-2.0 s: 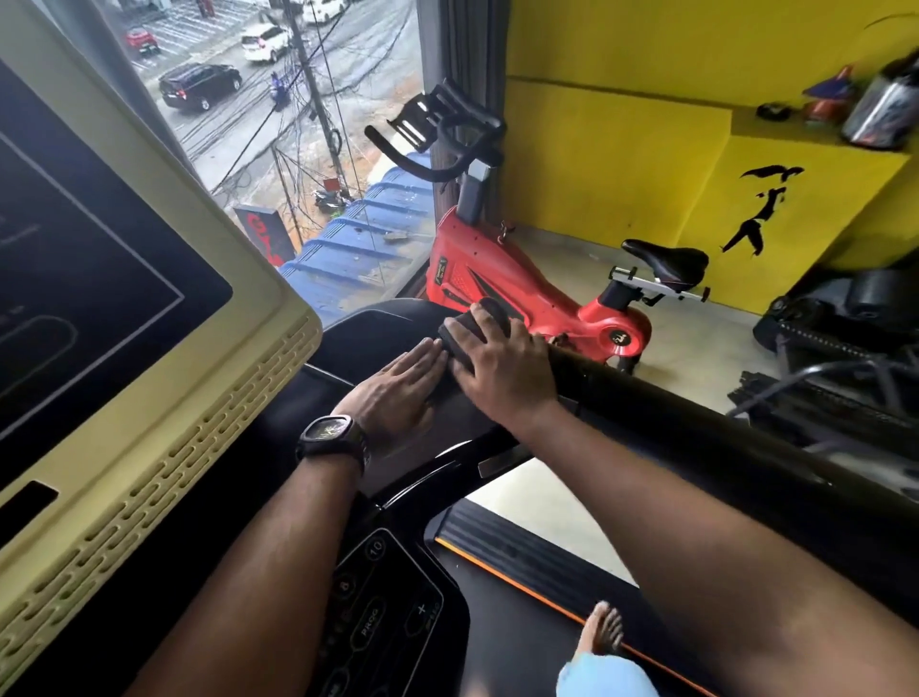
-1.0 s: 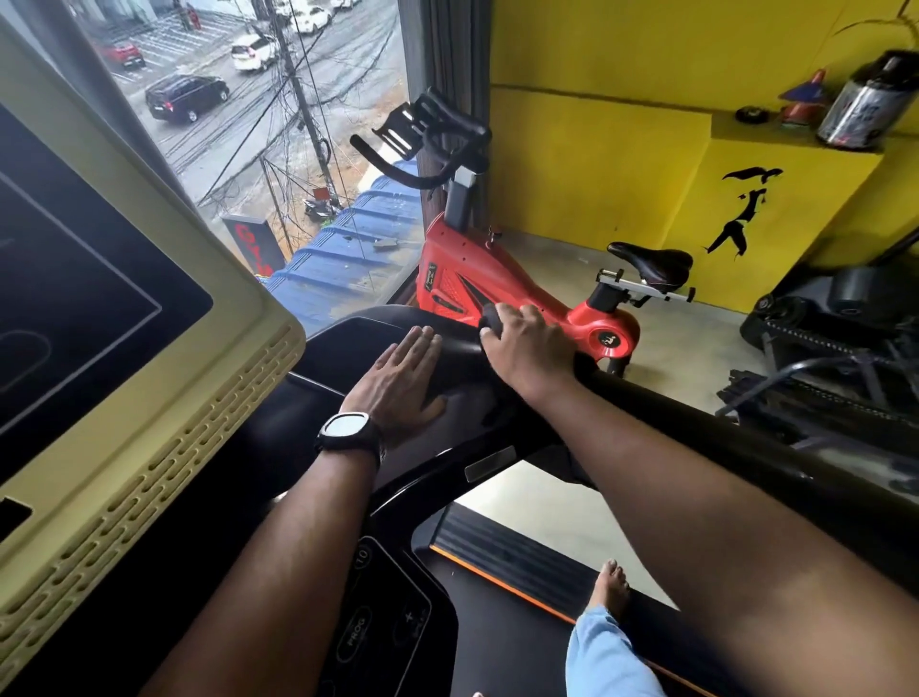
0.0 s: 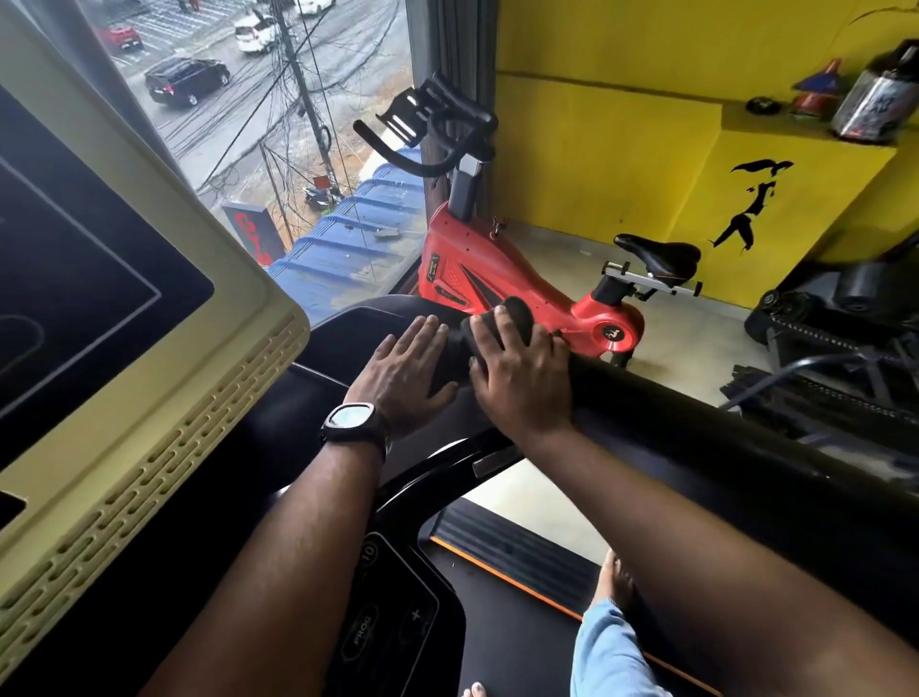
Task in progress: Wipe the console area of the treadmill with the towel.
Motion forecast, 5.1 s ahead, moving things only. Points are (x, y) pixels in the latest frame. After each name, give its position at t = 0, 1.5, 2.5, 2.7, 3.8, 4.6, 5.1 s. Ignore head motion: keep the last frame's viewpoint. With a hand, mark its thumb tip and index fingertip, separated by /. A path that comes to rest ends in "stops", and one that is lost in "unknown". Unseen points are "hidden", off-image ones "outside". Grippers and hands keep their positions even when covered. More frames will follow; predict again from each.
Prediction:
dark folded towel: (498, 325) (531, 323) (512, 334) (528, 322) (519, 330) (533, 328) (552, 328)
left hand: (456, 383)/(442, 323) (462, 397)/(451, 332) (459, 392)/(461, 336) (463, 385)/(462, 334) (485, 392)/(476, 321) stops
right hand: (480, 367)/(487, 327) (515, 344)/(532, 312) (494, 378)/(499, 330) (513, 336)/(526, 308) (507, 356)/(514, 315) (515, 343)/(531, 310) (537, 341)/(558, 313)

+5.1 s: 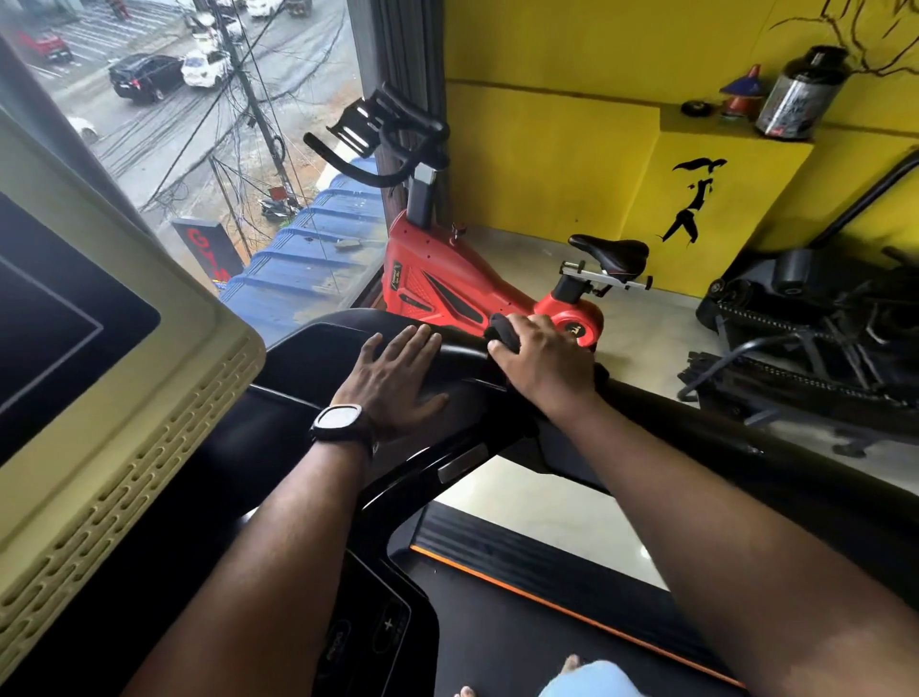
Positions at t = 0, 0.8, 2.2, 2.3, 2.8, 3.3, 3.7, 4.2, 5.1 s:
dark folded towel: (508, 332) (522, 330) (538, 350) (529, 347) (533, 344) (560, 341) (558, 345) (588, 347) (601, 351)
left hand: (447, 396)/(435, 333) (448, 399)/(435, 337) (524, 427)/(482, 337) (527, 431)/(484, 339) (526, 429)/(493, 342) (524, 431)/(501, 348) (524, 428)/(507, 350) (524, 435)/(515, 355) (529, 436)/(526, 358)
right hand: (494, 345)/(513, 317) (511, 339)/(524, 318) (514, 393)/(526, 353) (506, 381)/(513, 341) (523, 356)/(532, 323) (549, 349)/(563, 324) (547, 357)/(552, 325) (582, 368)/(593, 336) (589, 366)/(602, 337)

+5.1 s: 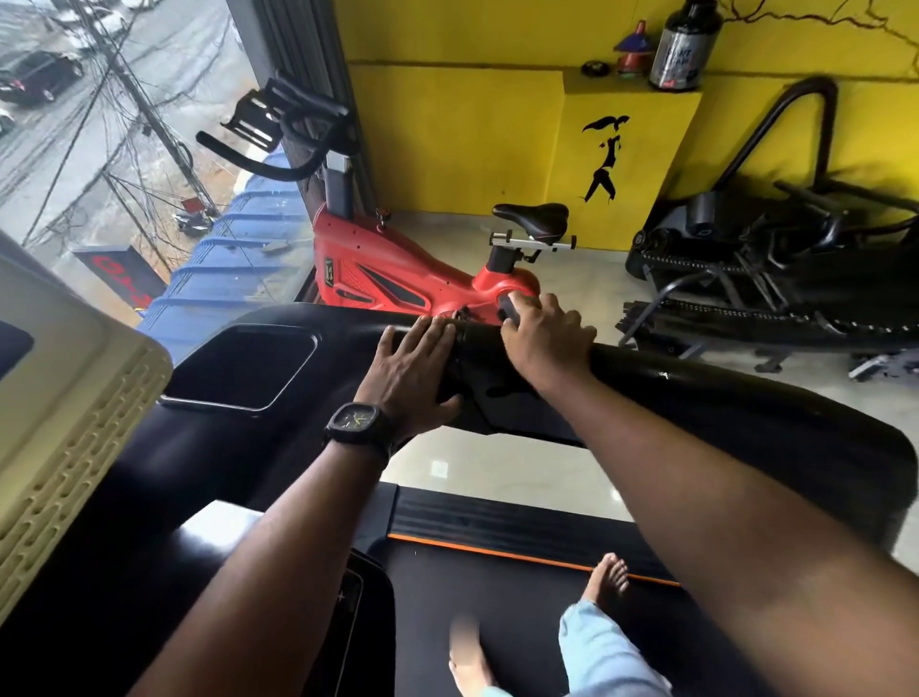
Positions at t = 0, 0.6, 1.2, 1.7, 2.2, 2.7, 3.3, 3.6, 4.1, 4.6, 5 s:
dark folded towel: (517, 308) (529, 319) (538, 313) (554, 316) (581, 321) (577, 323) (538, 320) (558, 325) (560, 323) (572, 320) (585, 319)
left hand: (458, 398)/(446, 325) (475, 391)/(458, 324) (478, 395)/(471, 326) (482, 397)/(480, 329) (486, 398)/(487, 333) (497, 396)/(490, 331) (520, 400)/(499, 330) (522, 396)/(501, 330) (536, 401)/(513, 336) (537, 394)/(519, 335) (550, 391)/(532, 336)
right hand: (507, 323)/(516, 294) (508, 355)/(511, 320) (533, 328)/(537, 297) (547, 326)/(557, 297) (576, 332)/(587, 305) (552, 353)/(563, 321) (535, 339)/(532, 303) (536, 368)/(537, 328) (553, 353)/(549, 315) (567, 335)/(567, 300) (578, 335)/(580, 301)

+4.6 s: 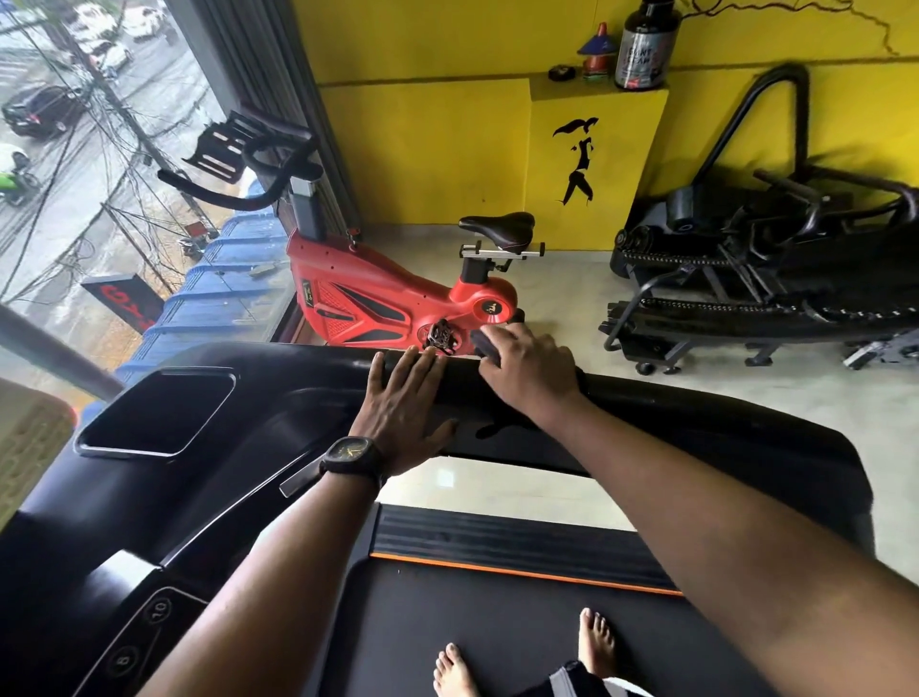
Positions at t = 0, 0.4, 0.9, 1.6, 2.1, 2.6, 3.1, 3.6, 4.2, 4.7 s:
dark folded towel: (491, 343) (503, 342) (522, 350) (519, 344) (531, 353) (525, 356) (521, 355) (548, 351) (557, 358) (550, 359)
left hand: (453, 422)/(438, 362) (466, 419)/(453, 362) (472, 421)/(455, 362) (472, 425)/(460, 362) (477, 429)/(462, 363) (476, 430)/(465, 366) (484, 433)/(473, 367) (495, 431)/(483, 369) (504, 434)/(491, 371) (513, 427)/(499, 367)
right hand: (485, 360)/(487, 324) (495, 359)/(500, 323) (498, 385)/(503, 343) (509, 356)/(519, 324) (508, 393)/(515, 352) (507, 397)/(506, 359) (519, 376)/(520, 343) (545, 364)/(549, 334) (538, 396)/(540, 359) (555, 378)/(554, 342)

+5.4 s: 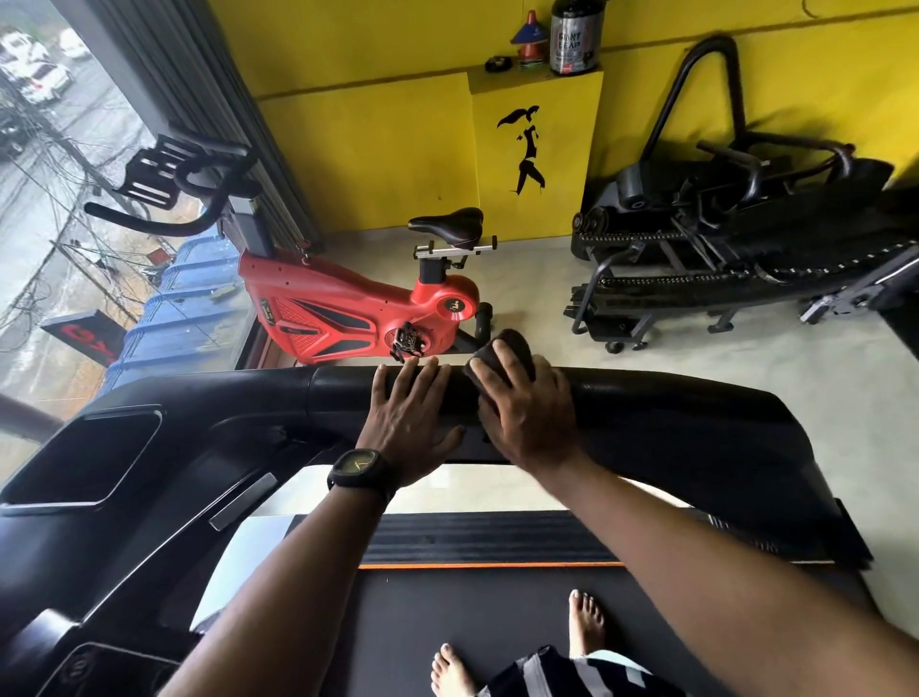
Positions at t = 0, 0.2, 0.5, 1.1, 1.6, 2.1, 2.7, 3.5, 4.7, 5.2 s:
dark folded towel: (500, 358) (517, 348) (497, 356) (534, 362) (523, 354) (518, 355) (555, 359) (569, 359) (585, 359) (585, 367)
left hand: (460, 429)/(442, 370) (464, 429)/(447, 370) (472, 429)/(458, 370) (482, 425)/(463, 369) (491, 425)/(470, 367) (497, 425)/(476, 367) (502, 425)/(483, 369) (510, 427)/(490, 371) (532, 427)/(503, 371) (535, 430)/(509, 371)
right hand: (486, 399)/(482, 362) (514, 364)/(520, 332) (498, 375)/(498, 339) (515, 403)/(519, 362) (512, 389)/(506, 352) (517, 367)/(512, 337) (536, 387)/(545, 349) (551, 391)/(561, 353) (565, 390)/(572, 351) (565, 402)/(568, 365)

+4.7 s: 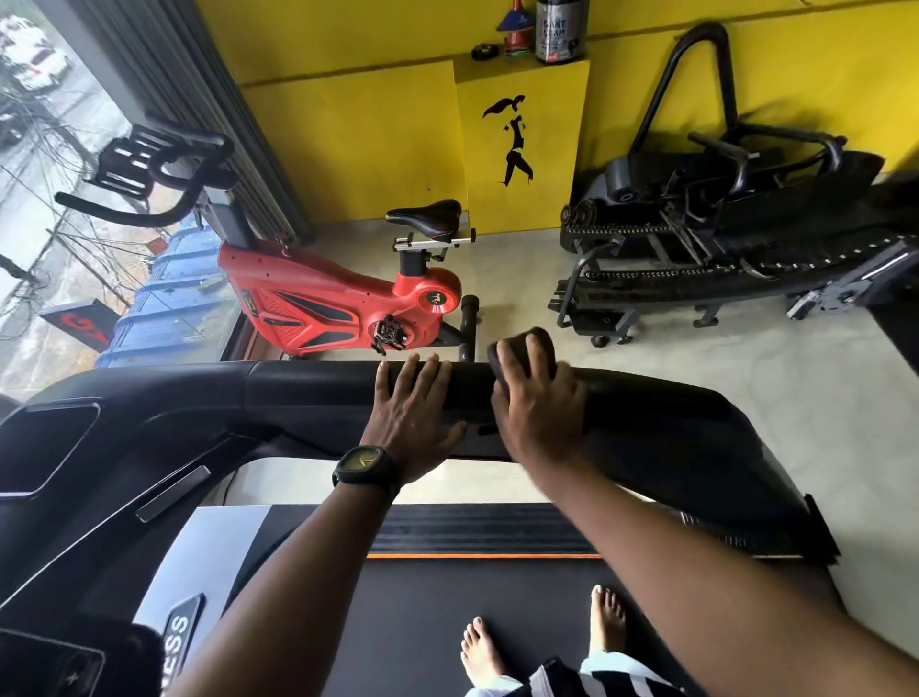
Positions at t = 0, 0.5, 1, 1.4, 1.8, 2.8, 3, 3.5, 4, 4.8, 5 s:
dark folded towel: (521, 355) (521, 363) (512, 354) (518, 354) (530, 355) (569, 349) (559, 362) (551, 358) (573, 353) (581, 353) (597, 364)
left hand: (464, 422)/(442, 366) (467, 426)/(448, 366) (480, 425)/(460, 364) (481, 427)/(462, 366) (488, 426)/(468, 366) (503, 426)/(483, 365) (507, 426)/(487, 366) (511, 427)/(495, 367) (521, 426)/(505, 366) (541, 421)/(524, 364) (546, 423)/(526, 365)
right hand: (500, 386)/(510, 347) (500, 398)/(504, 361) (500, 382)/(497, 347) (503, 383)/(502, 347) (511, 385)/(511, 350) (564, 366)/(573, 335) (536, 392)/(542, 357) (546, 374)/(544, 340) (571, 363)/(575, 334) (581, 366)/(584, 335) (573, 394)/(583, 359)

